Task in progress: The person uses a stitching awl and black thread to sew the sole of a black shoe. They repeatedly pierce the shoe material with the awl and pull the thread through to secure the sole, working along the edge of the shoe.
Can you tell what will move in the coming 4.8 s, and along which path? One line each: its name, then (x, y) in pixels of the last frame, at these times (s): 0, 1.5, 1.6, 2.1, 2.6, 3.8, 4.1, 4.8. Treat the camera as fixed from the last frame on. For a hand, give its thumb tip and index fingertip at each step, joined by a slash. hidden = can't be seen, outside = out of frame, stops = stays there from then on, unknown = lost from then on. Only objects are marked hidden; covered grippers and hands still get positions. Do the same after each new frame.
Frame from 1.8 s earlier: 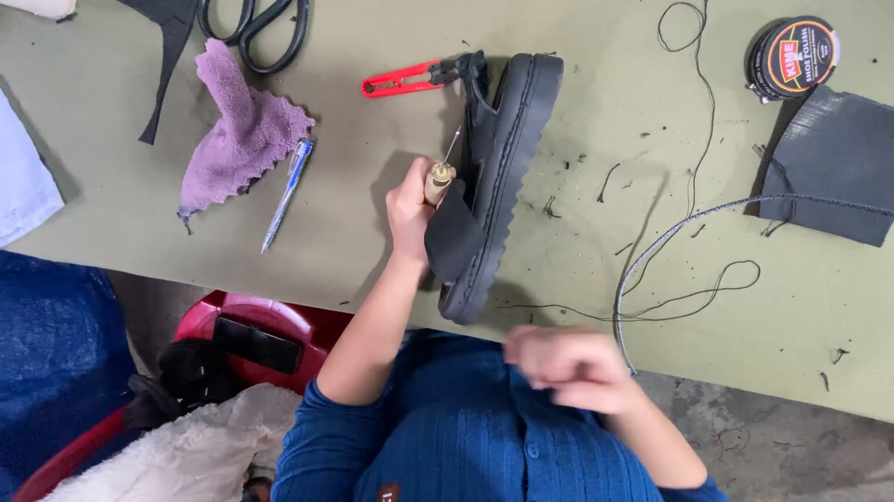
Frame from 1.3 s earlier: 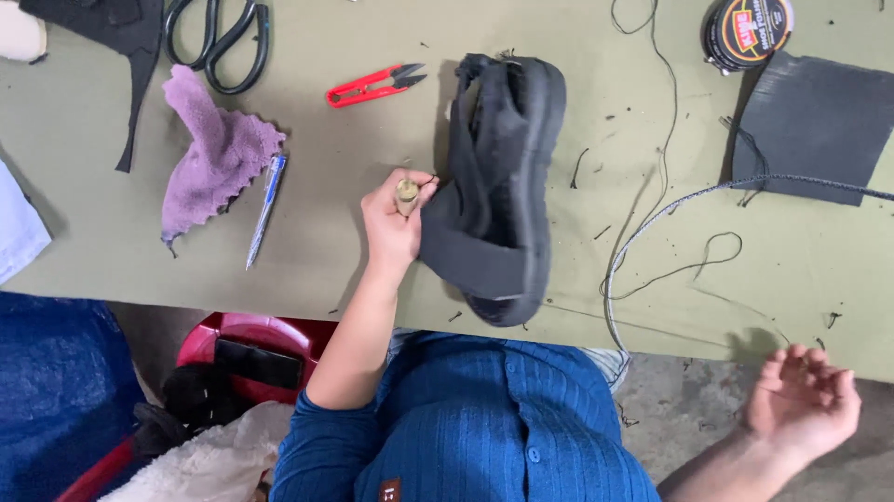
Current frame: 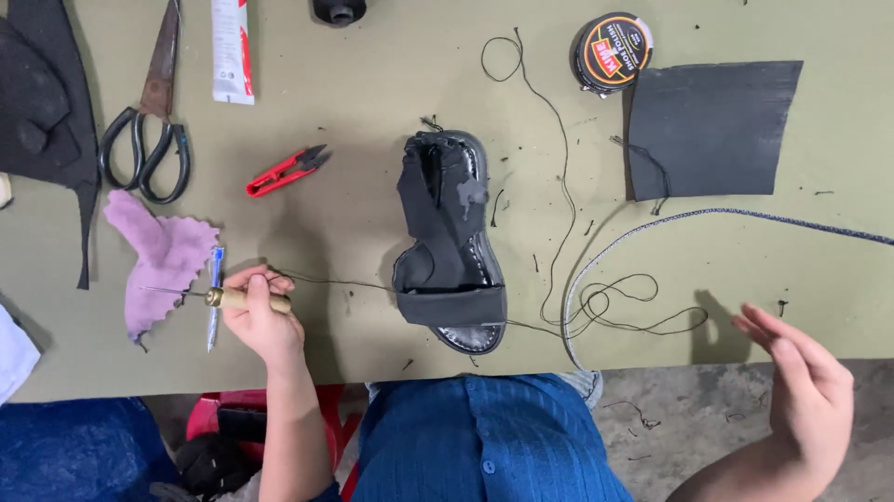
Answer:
black sandal: (450, 240) (411, 202) (415, 202) (388, 226) (400, 214) (404, 204) (403, 199) (398, 194)
wooden-handled stitching awl: (223, 297) (474, 235) (472, 230) (309, 259) (395, 340) (435, 317) (437, 313) (440, 311)
black sewing thread: (601, 310) (624, 301) stops
left hand: (258, 277)/(260, 275) (460, 237)/(462, 233) (463, 241)/(459, 227) (348, 263)/(324, 233) (392, 361)/(387, 329) (432, 337)/(422, 300) (436, 333)/(425, 298) (437, 329)/(426, 295)
right hand: (774, 343)/(761, 317) (440, 293)/(462, 233) (449, 276)/(466, 240) (493, 270)/(487, 241) (479, 327)/(467, 319) (488, 308)/(474, 299) (492, 310)/(478, 296) (493, 307)/(478, 291)

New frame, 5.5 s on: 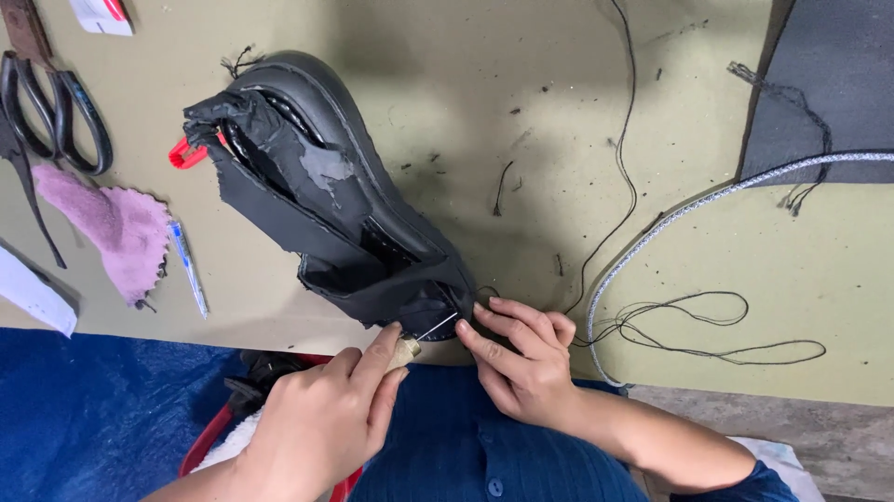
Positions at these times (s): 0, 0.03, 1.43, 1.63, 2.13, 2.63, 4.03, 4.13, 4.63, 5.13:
black sandal: (335, 192) (336, 192) (336, 193) (346, 207) (300, 269) (270, 299) (257, 318) (255, 319) (253, 319) (234, 344)
wooden-handled stitching awl: (407, 349) (407, 348) (426, 334) (420, 333) (369, 380) (359, 384) (368, 388) (367, 388) (376, 384) (381, 381)
black sewing thread: (690, 326) (690, 326) (690, 326) (690, 326) (678, 347) (573, 309) (612, 379) (611, 382) (614, 382) (607, 388)
left hand: (396, 374)/(396, 325) (397, 374)/(397, 325) (418, 357)/(411, 313) (405, 355)/(410, 316) (365, 397)/(369, 364) (352, 395)/(359, 369) (364, 400)/(369, 374) (362, 400)/(367, 374) (370, 398)/(376, 370) (373, 393)/(377, 363)
right hand: (480, 342)/(459, 327) (480, 342)/(459, 327) (480, 344)/(459, 325) (510, 361)/(493, 351) (466, 421)/(455, 404) (549, 432)/(530, 420) (406, 431)/(405, 431) (405, 431)/(402, 435) (432, 391)/(429, 391) (438, 375)/(422, 372)

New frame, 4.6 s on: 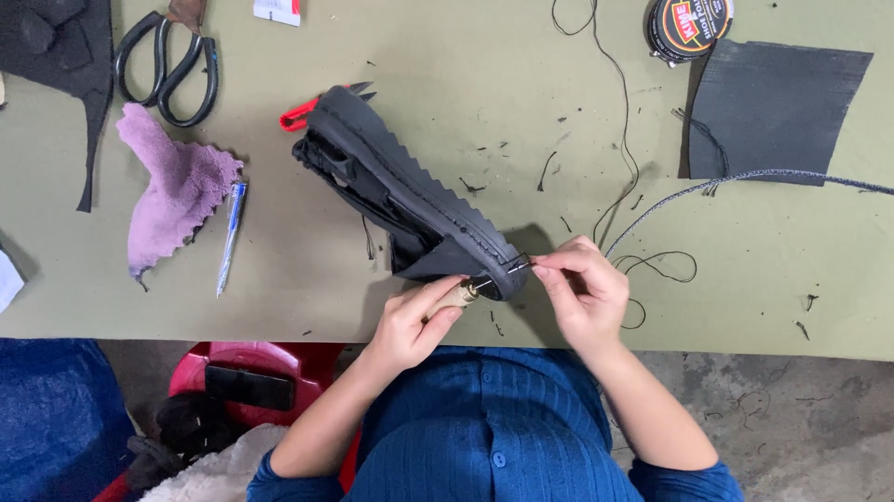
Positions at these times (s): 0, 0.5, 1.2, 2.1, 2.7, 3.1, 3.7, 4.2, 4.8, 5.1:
black sandal: (405, 195) (404, 198) (385, 201) (370, 205) (370, 204) (372, 200) (378, 197) (392, 190) stops
wooden-handled stitching awl: (461, 293) (466, 290) (464, 273) (441, 280) (437, 289) (437, 290) (435, 291) (418, 301) stops
left hand: (453, 307)/(462, 279) (456, 303)/(464, 274) (451, 289)/(455, 261) (425, 299)/(442, 275) (417, 298)/(442, 290) (430, 312)/(429, 275) (427, 320)/(425, 278) (415, 323)/(406, 289) (427, 325)/(417, 289) (428, 324)/(416, 284)
right hand: (535, 263)/(535, 261) (536, 256)/(525, 253) (491, 254)/(519, 228) (478, 245)/(494, 215) (475, 248)/(495, 218) (473, 248)/(495, 217) (478, 246)/(498, 221) (495, 233)/(513, 210) (507, 254)/(520, 230) (505, 253)/(498, 246)

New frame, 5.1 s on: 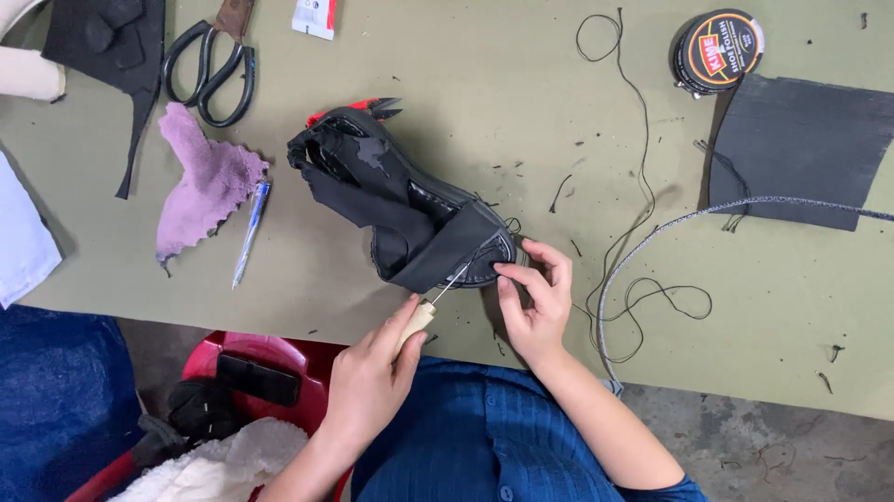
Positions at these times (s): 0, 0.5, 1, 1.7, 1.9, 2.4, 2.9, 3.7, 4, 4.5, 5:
black sandal: (402, 199) (402, 198) (401, 198) (400, 195) (402, 196) (402, 197) (407, 204) (388, 208) (389, 210) (398, 219) (392, 226)
wooden-handled stitching awl: (420, 315) (421, 305) (420, 304) (434, 292) (449, 284) (481, 273) (87, 331) (463, 168) (410, 200) (434, 213) (424, 219)
black sewing thread: (645, 300) (645, 300) (645, 300) (645, 300) (645, 300) (645, 300) (669, 299) (641, 302) (639, 294) (640, 291) (631, 338)
left hand: (421, 340)/(414, 299) (419, 331)/(413, 289) (418, 328)/(416, 286) (429, 312)/(434, 275) (442, 304)/(447, 268) (469, 302)/(477, 263) (25, 350)/(59, 324) (450, 184)/(440, 180) (416, 204)/(411, 183) (417, 218)/(428, 217) (404, 209)/(410, 223)
right hand: (505, 276)/(498, 269) (507, 272)/(495, 269) (510, 271)/(495, 268) (510, 268)/(498, 265) (510, 269)/(499, 267) (508, 271)/(502, 270) (518, 274)/(503, 271) (511, 256)/(506, 256) (523, 272)/(513, 270) (594, 321)/(575, 338) (779, 370)/(746, 391)

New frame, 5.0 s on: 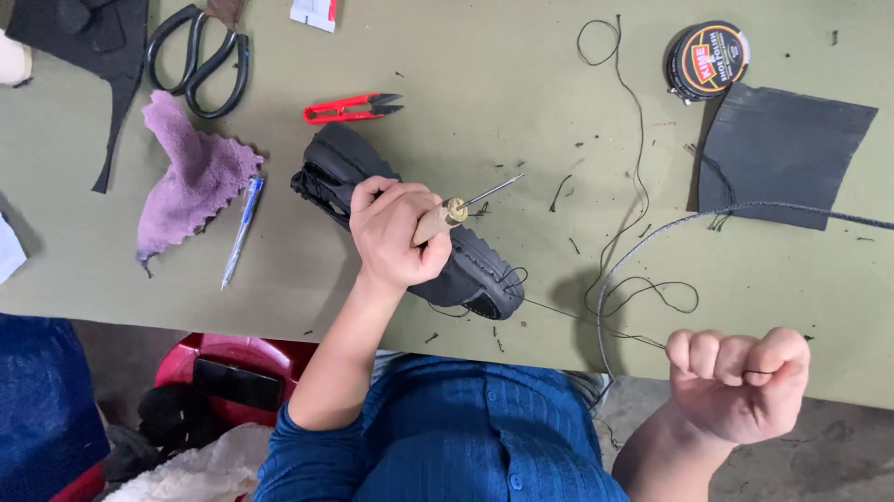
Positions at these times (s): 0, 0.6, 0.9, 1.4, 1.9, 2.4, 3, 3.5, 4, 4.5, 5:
black sandal: (409, 223) (408, 225) (406, 227) (405, 229) (428, 210) (427, 212) (418, 213) (435, 215) (429, 208) (471, 194) (473, 180)
wooden-handled stitching awl: (447, 216) (443, 227) (435, 238) (429, 241) (380, 262) (458, 323) (472, 315) (426, 327) (419, 316) (411, 273) (382, 257)
black sewing thread: (629, 332) (654, 328) (656, 317) (662, 299) (660, 302) (660, 302) (666, 305) (695, 308) (678, 291) (667, 292) (682, 290)
left hand: (428, 207)/(432, 221) (421, 221)/(424, 234) (418, 235)/(423, 231) (416, 235)/(419, 236) (401, 262)/(393, 263) (471, 309)/(468, 297) (479, 298)/(475, 295) (466, 342)/(461, 338) (454, 321)/(451, 323) (448, 295)/(446, 299) (427, 285)/(423, 282)
right hand: (787, 358)/(755, 379) (870, 358)/(851, 388) (861, 322)/(852, 322) (778, 322)/(750, 349) (490, 300)/(516, 253) (497, 298)/(516, 276) (485, 306)/(504, 278) (493, 300)/(510, 272) (498, 312)/(512, 280) (595, 317)/(577, 336) (609, 294)/(596, 332)

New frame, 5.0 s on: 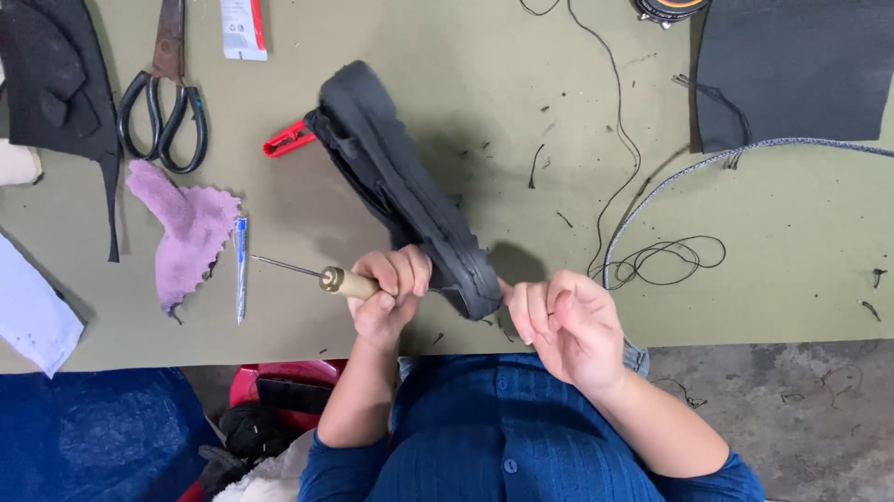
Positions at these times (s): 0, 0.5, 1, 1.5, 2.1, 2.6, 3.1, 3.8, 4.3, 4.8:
black sandal: (405, 188) (392, 201) (394, 201) (394, 199) (393, 198) (392, 196) (392, 198) stops
wooden-handled stitching awl: (341, 282) (380, 285) stops
black sewing thread: (657, 264) (636, 265) (641, 268) (639, 270) (637, 274) (636, 272) (638, 274) (636, 274) (615, 280) (631, 282)
left hand: (391, 301)/(391, 296) (420, 295)/(422, 287) (424, 293)/(423, 289) (424, 290)/(423, 286) (422, 288)/(425, 283) (424, 289)/(423, 282) (422, 289)/(421, 281) (426, 290)/(426, 286) (421, 288)/(421, 284) (419, 288)/(419, 285)
right hand: (563, 286)/(561, 328) (553, 370)/(554, 385) (541, 357)/(547, 366) (520, 358)/(531, 369) (505, 353)/(519, 363) (506, 353)/(520, 362) (503, 351)/(520, 360) (506, 348)/(525, 358) (682, 299)/(668, 302) unknown

